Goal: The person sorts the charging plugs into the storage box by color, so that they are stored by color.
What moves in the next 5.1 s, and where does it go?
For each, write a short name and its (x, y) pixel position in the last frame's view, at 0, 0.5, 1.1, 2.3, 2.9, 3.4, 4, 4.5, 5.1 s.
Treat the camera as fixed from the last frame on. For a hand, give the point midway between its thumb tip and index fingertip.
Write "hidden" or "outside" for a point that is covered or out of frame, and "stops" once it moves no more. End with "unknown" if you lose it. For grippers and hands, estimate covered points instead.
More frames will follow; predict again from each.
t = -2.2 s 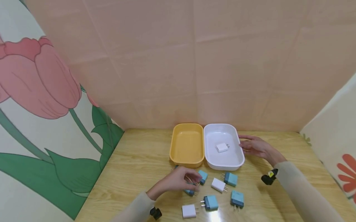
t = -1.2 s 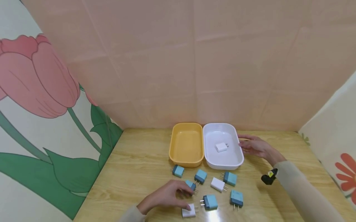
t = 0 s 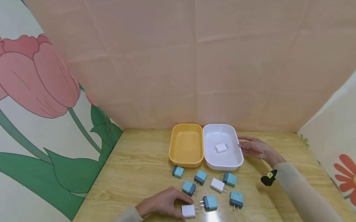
white charging plug: (189, 211) (189, 210) (189, 210) (194, 210) (197, 208) (200, 207) (203, 201) (204, 196) (204, 182)
left hand: (196, 212) (195, 211) (195, 211) (200, 211) (202, 208) (204, 207) (207, 201) (207, 195) (207, 182)

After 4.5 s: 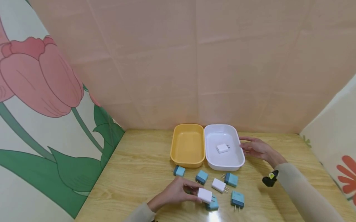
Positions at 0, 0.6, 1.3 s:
white charging plug: (205, 195) (205, 182) (207, 170)
left hand: (208, 195) (208, 182) (210, 170)

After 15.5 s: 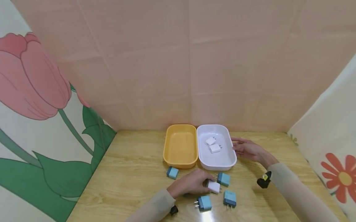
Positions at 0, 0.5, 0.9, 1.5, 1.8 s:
left hand: (221, 187) (220, 188) (222, 187) (223, 183) (223, 180)

